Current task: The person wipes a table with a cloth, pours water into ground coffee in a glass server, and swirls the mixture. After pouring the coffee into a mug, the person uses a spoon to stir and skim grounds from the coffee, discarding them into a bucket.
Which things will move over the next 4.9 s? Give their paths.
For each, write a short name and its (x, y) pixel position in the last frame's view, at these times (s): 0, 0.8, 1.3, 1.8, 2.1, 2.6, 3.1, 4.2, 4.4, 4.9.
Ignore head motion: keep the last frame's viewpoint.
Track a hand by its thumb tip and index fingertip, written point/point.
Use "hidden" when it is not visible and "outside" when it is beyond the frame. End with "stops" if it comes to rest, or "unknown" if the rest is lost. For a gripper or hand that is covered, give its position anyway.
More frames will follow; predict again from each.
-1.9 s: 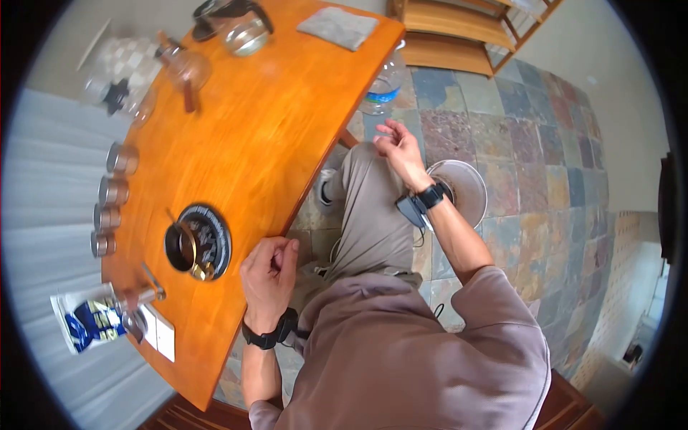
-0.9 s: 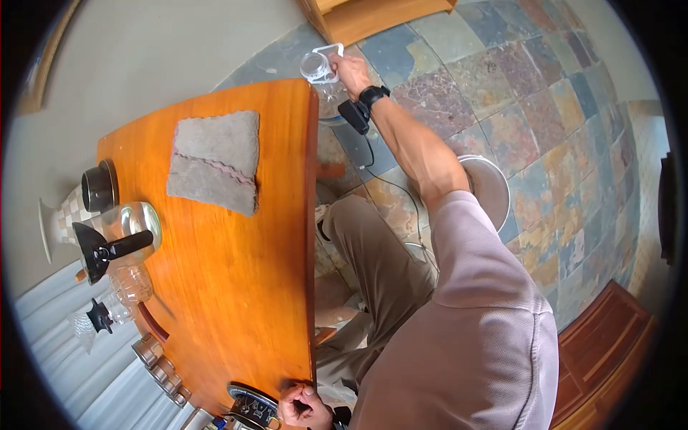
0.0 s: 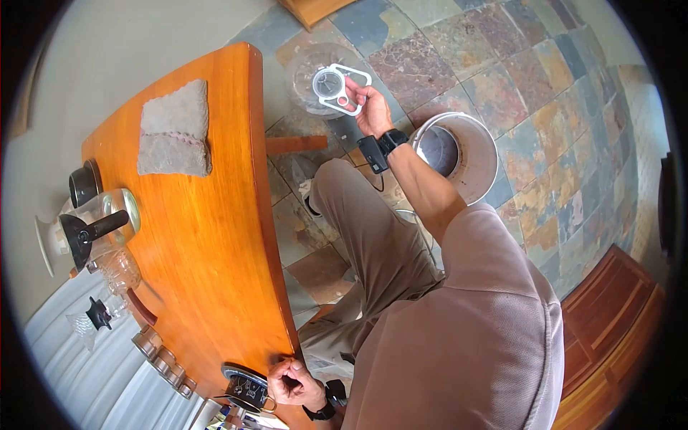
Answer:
large clear water bottle with blue label: (326, 81) (335, 84) (337, 126) (378, 145) (386, 103) (436, 11) outside outside outside outside
left hand: (294, 359)/(289, 362) (293, 361)/(286, 364) (381, 166)/(361, 126) (406, 144)/(407, 134) unknown
right hand: (360, 87)/(360, 95) (337, 71)/(343, 80) (357, 111)/(353, 120) (471, 129)/(413, 124) (453, 138)/(432, 142) (573, 61)/(519, 58) unknown

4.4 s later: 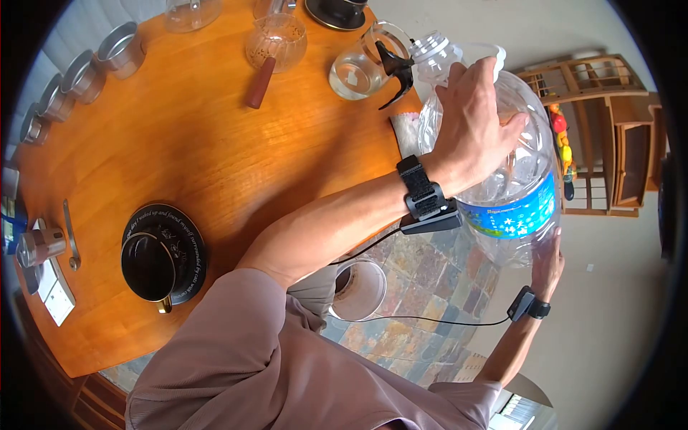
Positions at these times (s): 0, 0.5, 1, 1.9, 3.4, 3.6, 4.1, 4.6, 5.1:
left hand: (516, 123)/(492, 67) (509, 116)/(476, 59) (498, 116)/(462, 63) unknown
right hand: (561, 229)/(546, 232) (574, 227)/(558, 226) (578, 227)/(563, 225) (578, 227)/(563, 226) (579, 223)/(566, 242) stops

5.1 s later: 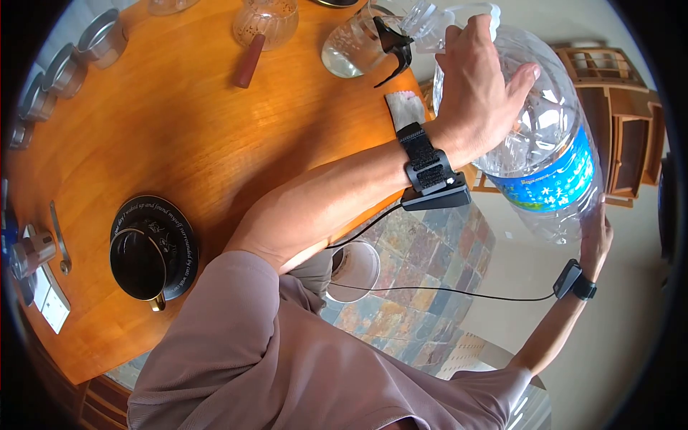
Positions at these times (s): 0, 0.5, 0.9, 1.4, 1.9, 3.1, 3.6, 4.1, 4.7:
large clear water bottle with blue label: (526, 133) (529, 128) (536, 123) (561, 140) (506, 250) (381, 189) (379, 181) (391, 189) (391, 189)
left hand: (529, 76)/(491, 22) (522, 58)/outside (546, 67)/(509, 14) (624, 95)/(621, 62) (615, 216)/(616, 225) (372, 275)/(375, 251) (326, 342)/(329, 313) (105, 333)/(122, 335) (116, 316)/(126, 306)
right hand: (604, 197)/(589, 214) (603, 193)/(587, 205) (595, 192)/(578, 204) (569, 210)/(554, 203) (497, 259)/(482, 242) (431, 154)/(410, 156) (427, 147)/(417, 140) (436, 202)/(429, 203) (152, 192)/(160, 152)

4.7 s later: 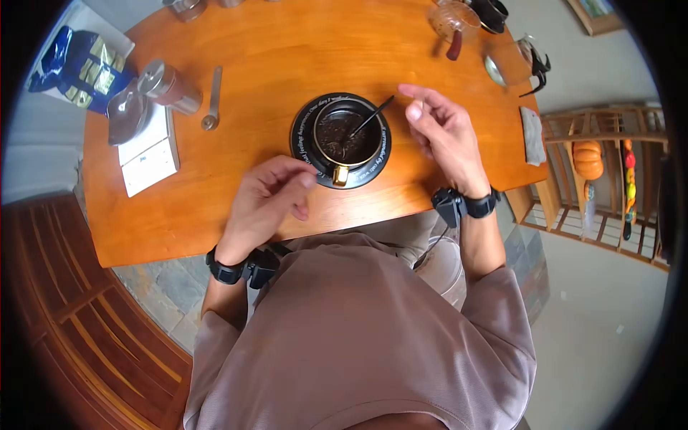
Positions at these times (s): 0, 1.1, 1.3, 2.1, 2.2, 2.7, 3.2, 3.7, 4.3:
gold spoon with black handle: (367, 120) (349, 153) (375, 137) (352, 138) (364, 144) (370, 141) (375, 128) (375, 128) (370, 149)
left hand: (308, 175)/(314, 174) (341, 200)/(357, 183) (343, 202)/(356, 182) (345, 205)/(358, 181) (344, 205)/(357, 182) (343, 203)/(358, 180) (345, 198)/(356, 186) (343, 181)/(349, 181) (346, 181)/(353, 176)
right hand: (406, 109)/(400, 94) (360, 156)/(362, 149) (384, 136)/(388, 131) (366, 129)/(366, 129) (378, 135)/(380, 137) (377, 136)/(380, 133) (385, 126)/(385, 126) (391, 112)/(387, 107) (423, 170)/(426, 133)

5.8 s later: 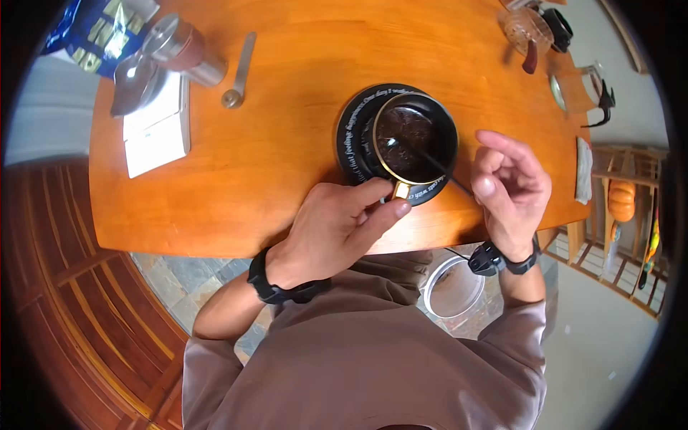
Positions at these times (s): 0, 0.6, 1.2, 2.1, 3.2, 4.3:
black mug with gold rim and handle: (413, 138) (417, 124) (423, 83) (425, 98) (426, 105) (426, 105)
gold spoon with black handle: (439, 167) (446, 153) (460, 78) (477, 92) (500, 105) (478, 106)
left hand: (400, 208)/(382, 216) (405, 180)/(403, 201) (397, 114)/(395, 147) (408, 146)/(399, 164) (408, 157)/(399, 169) (408, 158)/(403, 166)
right hand: (471, 180)/(480, 127) (458, 196)/(443, 170) (474, 89)/(460, 80) (487, 106)/(486, 89) (518, 105)/(515, 98) (495, 98)/(482, 96)

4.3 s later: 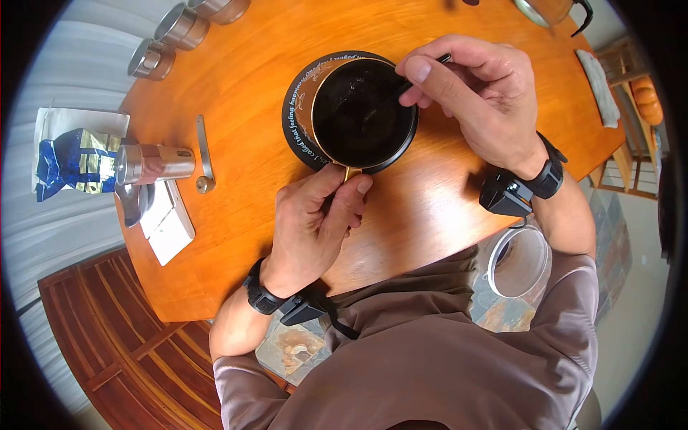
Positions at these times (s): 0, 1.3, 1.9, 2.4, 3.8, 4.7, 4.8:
black mug with gold rim and handle: (360, 113) (358, 111) (352, 105) (349, 107) hidden (336, 107) (341, 111)
gold spoon with black handle: (400, 88) (400, 117) (408, 87) (465, 104) (542, 288) (579, 228) (599, 207)
left hand: (363, 181)/(365, 190) (363, 180)/(365, 193) (358, 175)/(360, 192) (355, 169)/(361, 189) (247, 163)/(257, 161) (324, 163)/(337, 177) (341, 166)/(348, 186)
right hand: (413, 67)/(403, 72) (427, 94)/(415, 99) (475, 56)/(450, 65) (540, 117)/(516, 108) (535, 287)/(533, 290) (571, 247)/(569, 239) (590, 236)/(585, 224)

